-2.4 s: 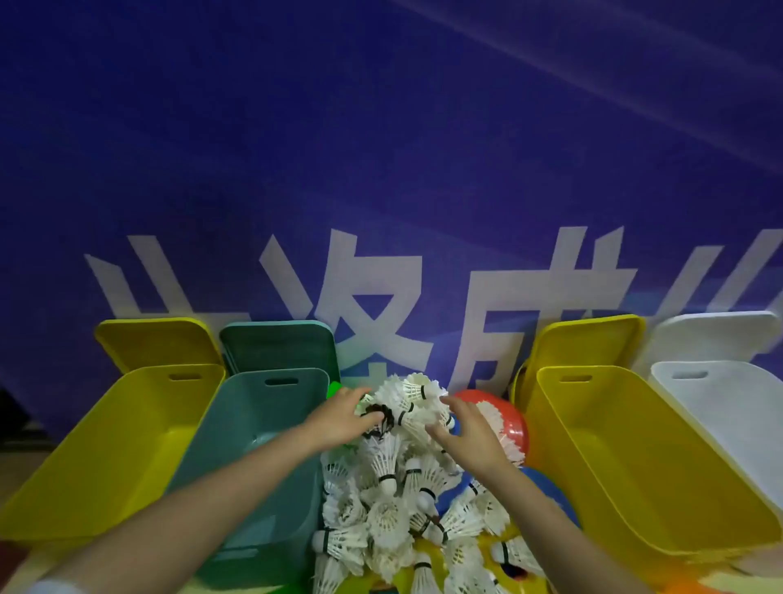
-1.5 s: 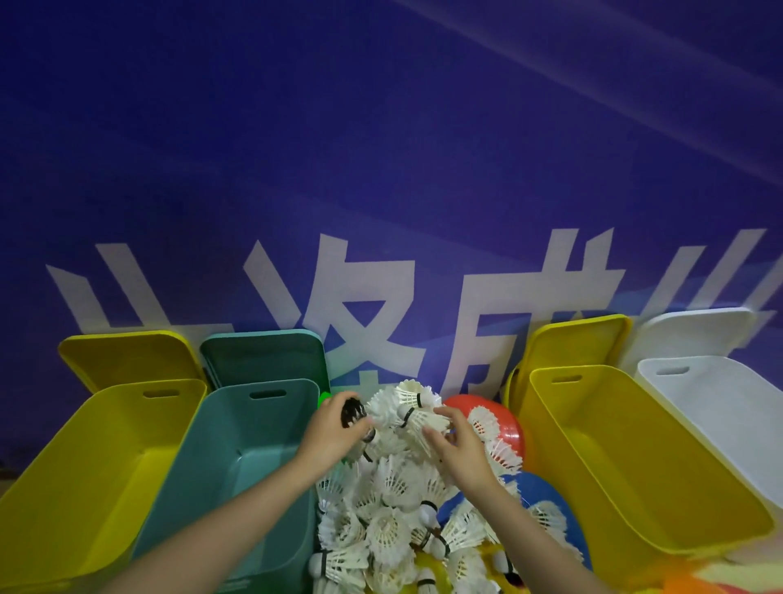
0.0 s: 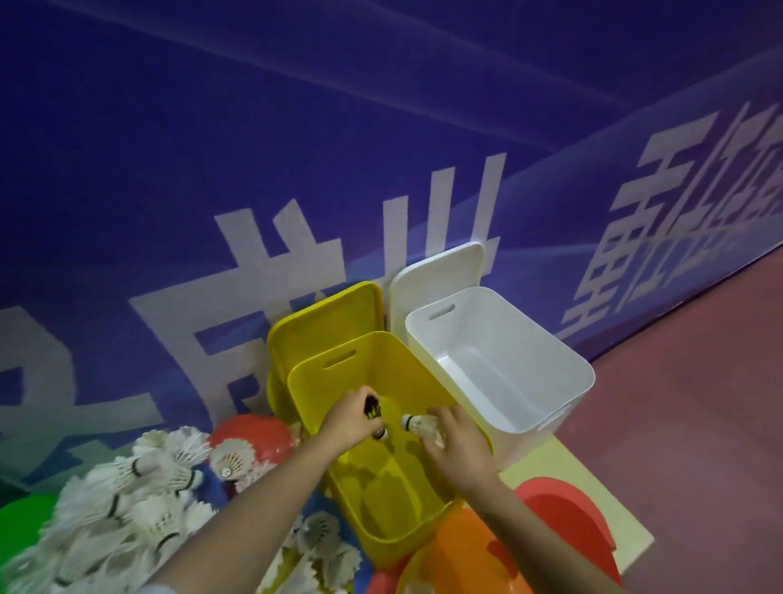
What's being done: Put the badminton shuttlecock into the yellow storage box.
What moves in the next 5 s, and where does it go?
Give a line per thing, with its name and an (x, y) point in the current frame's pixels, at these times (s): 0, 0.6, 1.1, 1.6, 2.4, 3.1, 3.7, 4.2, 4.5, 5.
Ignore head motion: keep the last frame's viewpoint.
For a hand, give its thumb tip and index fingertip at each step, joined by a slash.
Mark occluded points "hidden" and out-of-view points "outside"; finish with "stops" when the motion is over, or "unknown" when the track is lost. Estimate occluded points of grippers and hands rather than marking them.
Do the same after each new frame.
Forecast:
black shuttlecock: (374, 415) (396, 435) stops
white shuttlecock: (422, 426) (425, 448) (397, 407) (364, 430) stops
white shuttlecock: hidden hidden hidden hidden hidden (150, 474) (164, 452) (323, 435) (385, 419) (377, 445)
white shuttlecock: (232, 459) (232, 459) (232, 459) (232, 459) (232, 459) (232, 463) (247, 440) (415, 417) (430, 434) (436, 428)
left hand: (384, 421)/(376, 399) (379, 410)/(377, 382) (311, 420)/(285, 397) (312, 416)/(291, 398) (127, 489)/(131, 459) (111, 521)/(115, 466) (139, 471)/(115, 423) (319, 440)/(312, 411) (392, 423)/(382, 392) (391, 446)/(380, 415)
right hand: (420, 432)/(427, 412) (420, 445)/(427, 434) (395, 408)/(400, 420) (367, 422)/(381, 438) (252, 453)/(255, 429) (214, 477)/(230, 442) (242, 444)/(262, 422) (413, 419)/(425, 402) (430, 436)/(440, 419) (430, 426)/(441, 416)

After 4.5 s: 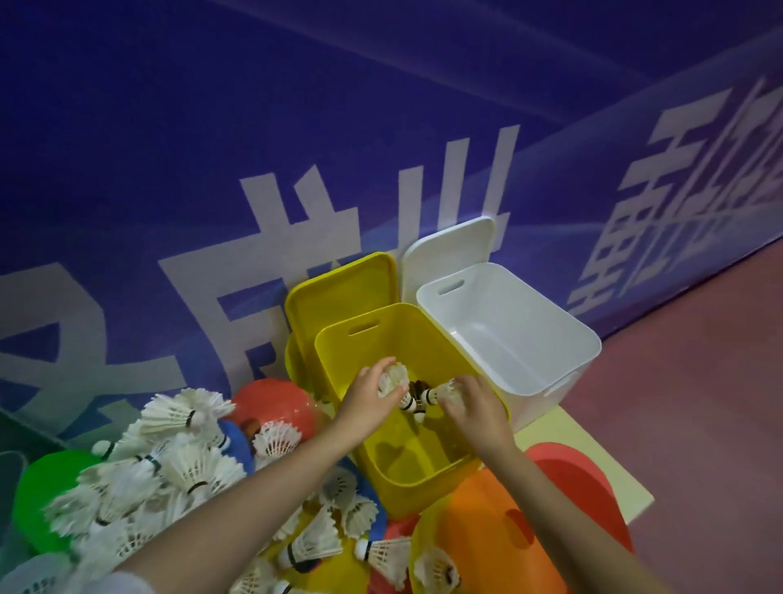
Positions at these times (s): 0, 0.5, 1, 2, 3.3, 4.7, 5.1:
white shuttlecock: (396, 385) (391, 409) (370, 420) stops
white shuttlecock: (442, 394) (447, 389) (441, 401) (407, 438) stops
white shuttlecock: hidden hidden hidden hidden (135, 486) (384, 373) (401, 389)
white shuttlecock: hidden hidden hidden hidden (168, 464) (445, 389) (457, 377)
left hand: (406, 383)/(396, 356) (402, 410)/(391, 383) (379, 368)/(378, 339) (330, 378)/(313, 356) (147, 496)/(134, 449) (393, 365)/(387, 348) (410, 392)/(400, 375)
right hand: (441, 396)/(451, 382) (442, 388)/(452, 379) (438, 397)/(450, 388) (401, 426)/(416, 410) (171, 480)/(191, 422) (439, 393)/(449, 363) (450, 382)/(464, 351)

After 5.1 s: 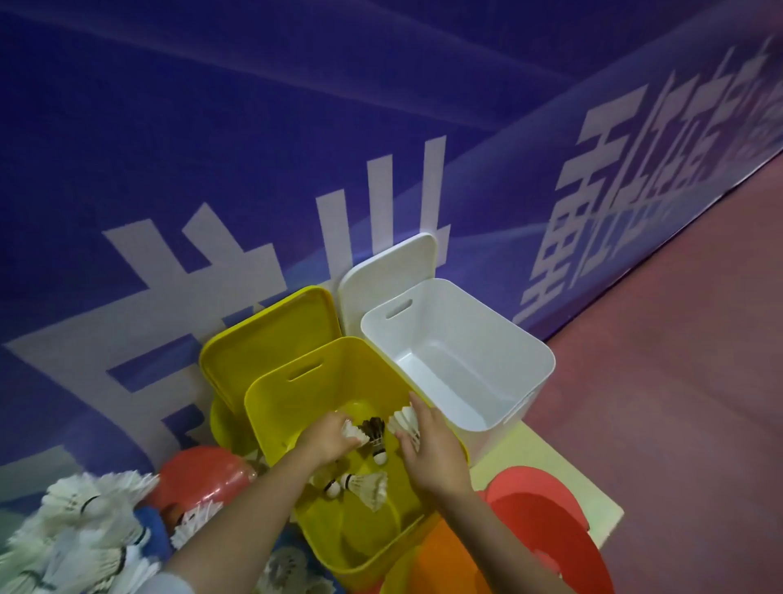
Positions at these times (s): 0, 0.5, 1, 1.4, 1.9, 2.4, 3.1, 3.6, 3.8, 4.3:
white shuttlecock: (405, 424) (401, 434) (383, 436) (374, 460) (379, 464) (379, 464) (379, 464) (379, 464) hidden hidden
white shuttlecock: hidden hidden hidden outside outside outside (132, 573) (142, 523) (220, 487) (343, 426)
white shuttlecock: hidden hidden (202, 526) (202, 526) (202, 523) (202, 520) (214, 512) (229, 476) (329, 427) (404, 447)
left hand: (362, 436)/(351, 415) (322, 405)/(326, 386) (265, 436)/(245, 409) (260, 437)/(240, 411) (225, 456)/(220, 425) outside/(103, 562) (134, 574)/(133, 528) (137, 521)/(127, 482) (217, 478)/(213, 443) (333, 422)/(333, 402)
right hand: (399, 428)/(412, 388) (396, 439)/(408, 406) (388, 436)/(401, 399) (386, 470)/(389, 441) (332, 411)/(336, 386) (159, 544)/(184, 477) (176, 543)/(200, 492) (198, 487)/(212, 455) (308, 434)/(320, 414) (399, 457)/(410, 434)

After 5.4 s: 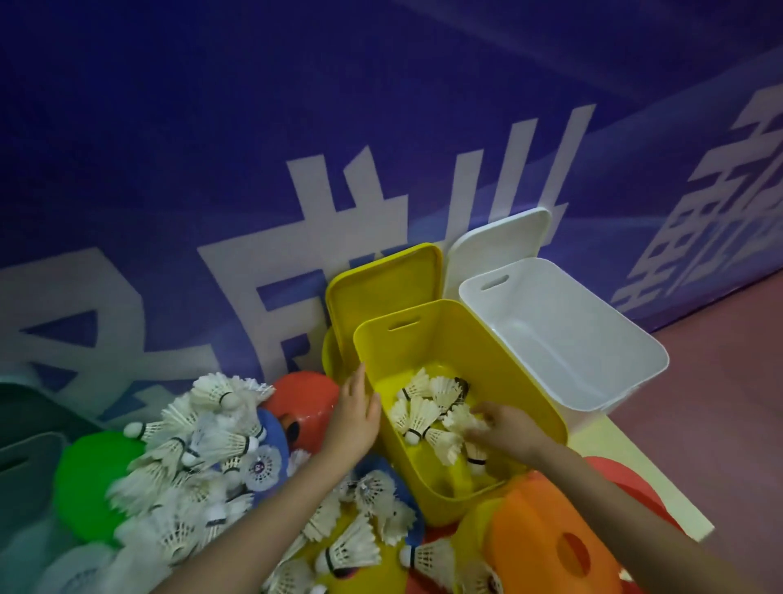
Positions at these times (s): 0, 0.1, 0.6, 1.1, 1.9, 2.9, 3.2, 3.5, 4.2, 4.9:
white shuttlecock: (470, 425) (448, 430) (424, 444) hidden hidden hidden hidden hidden hidden hidden
white shuttlecock: hidden hidden hidden hidden outside outside outside outside outside (448, 397)
white shuttlecock: hidden hidden hidden outside outside outside outside outside outside (510, 400)
left hand: (381, 391)/(363, 358) (384, 397)/(364, 365) (384, 401)/(361, 373) (302, 512)/(310, 486) outside outside outside outside outside/(265, 567) (453, 409)/(445, 388)
right hand: (462, 430)/(470, 409) (437, 438)/(444, 410) (422, 460)/(419, 419) (376, 495)/(368, 492) outside outside outside outside (402, 557)/(394, 514) (498, 393)/(501, 375)

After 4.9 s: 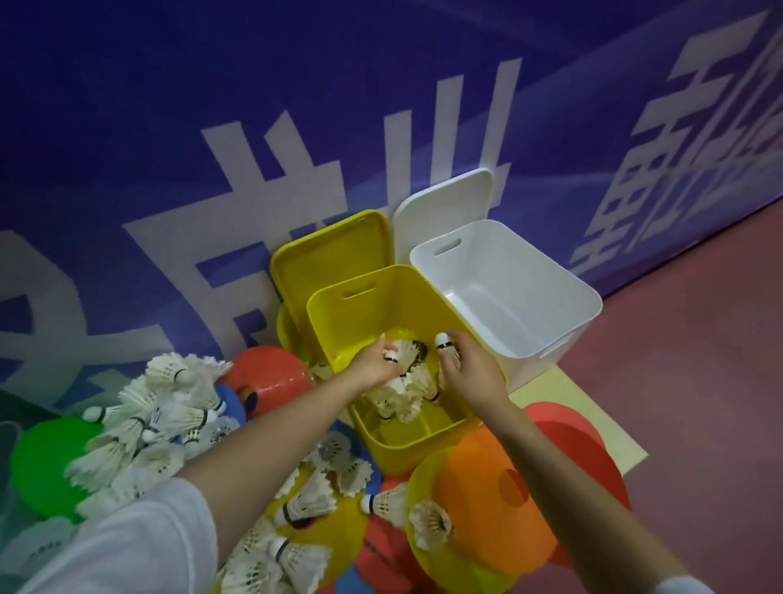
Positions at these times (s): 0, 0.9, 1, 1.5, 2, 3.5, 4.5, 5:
white shuttlecock: (399, 356) (370, 373) hidden hidden hidden hidden hidden hidden
white shuttlecock: (447, 352) (413, 353) (401, 354) hidden hidden hidden hidden hidden
white shuttlecock: outside outside outside outside outside outside (407, 377) hidden
white shuttlecock: outside outside outside outside outside (270, 592) (443, 360) (440, 364)
left hand: (402, 367)/(397, 349) (348, 371)/(341, 344) (331, 393)/(329, 364) (267, 461)/(277, 440) outside outside (415, 378)/(410, 364) (386, 351)/(385, 330)
right hand: (441, 348)/(446, 331) (411, 348)/(414, 339) (401, 356)/(405, 341) (317, 423)/(304, 419) outside outside (441, 361)/(441, 345) (444, 362)/(443, 344)

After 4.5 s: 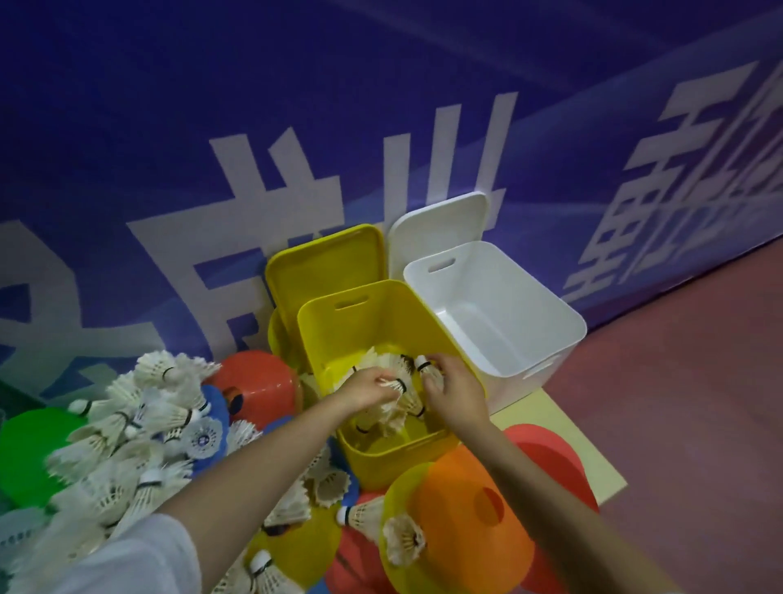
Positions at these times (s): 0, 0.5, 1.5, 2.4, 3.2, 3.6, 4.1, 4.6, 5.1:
white shuttlecock: (429, 374) (432, 375) (376, 379) hidden hidden hidden hidden hidden hidden
white shuttlecock: hidden hidden hidden (197, 525) (182, 454) (337, 373) (380, 405) (386, 428) hidden
white shuttlecock: hidden hidden hidden (279, 504) (320, 394) (428, 359) (439, 357) (433, 364) (361, 337)
left hand: (400, 390)/(397, 376) (374, 361)/(374, 340) (325, 374)/(316, 349) (205, 536)/(208, 482) (195, 431)/(194, 407) (341, 350)/(342, 331) (393, 383)/(380, 375) (354, 340)/(352, 318) (308, 354)/(298, 331)
right hand: (426, 374)/(428, 358) (429, 375)/(430, 358) (369, 385)/(364, 363) (284, 519)/(276, 484) (310, 393)/(319, 362) (420, 359)/(427, 341) (433, 354)/(444, 335) (428, 364)/(434, 343) (353, 339)/(364, 327)

